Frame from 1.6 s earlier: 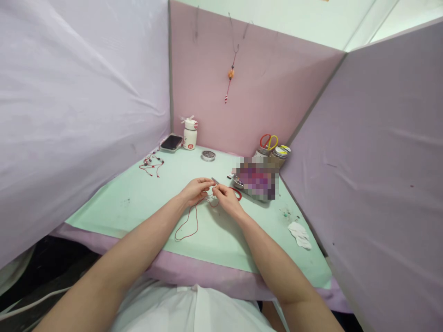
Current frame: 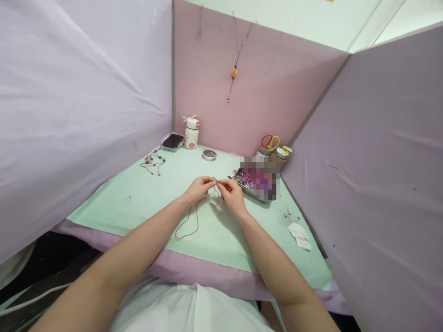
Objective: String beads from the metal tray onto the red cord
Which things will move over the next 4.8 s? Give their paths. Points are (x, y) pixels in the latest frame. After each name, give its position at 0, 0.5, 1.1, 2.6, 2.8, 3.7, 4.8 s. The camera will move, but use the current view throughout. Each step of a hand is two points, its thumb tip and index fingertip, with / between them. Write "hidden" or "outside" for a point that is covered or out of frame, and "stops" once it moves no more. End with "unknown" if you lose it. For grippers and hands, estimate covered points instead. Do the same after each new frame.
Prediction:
red cord: (197, 221) (197, 221) (224, 182) (216, 188) (216, 188) (217, 189) (217, 193)
left hand: (219, 182)/(217, 185) (222, 186)/(221, 187) (211, 184)/(211, 187) (212, 189)/(211, 192) (210, 185)/(210, 187) (216, 187)/(216, 190) (217, 191)/(214, 194)
right hand: (219, 184)/(218, 184) (222, 183)/(220, 186) (282, 174)/(276, 175) (218, 189)/(219, 192) stops

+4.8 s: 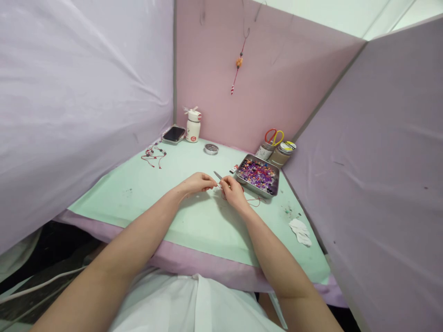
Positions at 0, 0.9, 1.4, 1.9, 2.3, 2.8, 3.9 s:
left hand: (218, 185)/(215, 188) (218, 184)/(218, 187) (218, 181)/(219, 183) stops

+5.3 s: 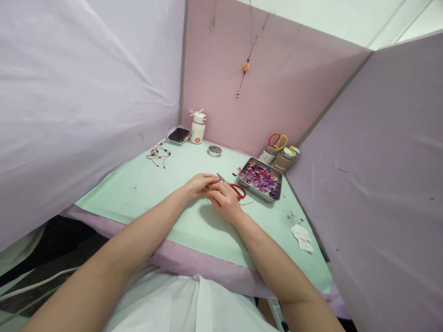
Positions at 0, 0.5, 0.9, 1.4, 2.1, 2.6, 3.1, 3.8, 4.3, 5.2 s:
red cord: (244, 204) (207, 203) (206, 206) (206, 204) (206, 204) (206, 205) (206, 204) (207, 204) (209, 203) (209, 202)
right hand: (210, 195)/(206, 197) (185, 235)/(183, 232) (211, 194)/(212, 204) (219, 184)/(220, 194) (220, 183)/(221, 192) (219, 184)/(219, 192) (223, 182)/(222, 191) (218, 184)/(219, 193) (220, 181)/(221, 181) (244, 170)/(244, 172)

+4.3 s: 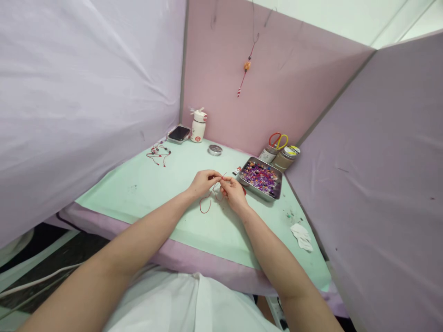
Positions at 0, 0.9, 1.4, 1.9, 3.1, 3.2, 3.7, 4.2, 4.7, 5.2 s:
red cord: (209, 202) (210, 201) (212, 203) (212, 204) (209, 202) (213, 201) (219, 199) stops
left hand: (221, 178)/(223, 179) (224, 182)/(224, 183) (226, 191)/(226, 193) (225, 193)/(226, 195) (223, 177)/(223, 176) (224, 177)/(224, 177) (224, 177)/(223, 177) (220, 175)/(220, 173) (221, 175)/(220, 174) (227, 179)/(223, 180)
right hand: (220, 179)/(222, 180) (245, 169)/(244, 171) (266, 167)/(265, 169) (257, 168)/(256, 168) (226, 175)/(225, 178) (225, 176)/(225, 178) (224, 178)/(225, 180) (225, 178)/(226, 182) (225, 179)/(224, 180) (226, 179)/(223, 179)

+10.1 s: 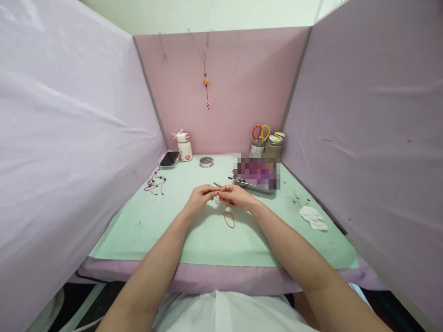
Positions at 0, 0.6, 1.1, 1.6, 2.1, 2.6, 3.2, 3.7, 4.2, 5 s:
red cord: (226, 213) (221, 209) (221, 210) (224, 205) (220, 215) (216, 215) (217, 202) (212, 200) stops
left hand: (218, 193)/(221, 191) (216, 188)/(217, 190) (217, 192)/(217, 194) (204, 189)/(204, 189) (204, 188)/(204, 188) (213, 186)/(214, 187) (210, 185)/(211, 186) (213, 189)/(213, 192) (210, 185)/(208, 189) (209, 186)/(207, 187)
right hand: (217, 193)/(220, 195) (218, 188)/(220, 189) (221, 188)/(223, 187) (233, 176)/(241, 180) (231, 185)/(232, 185) (221, 186)/(222, 187) (237, 183)/(236, 183) (214, 198)/(206, 197) (200, 221)/(194, 222) (201, 233)/(188, 230)

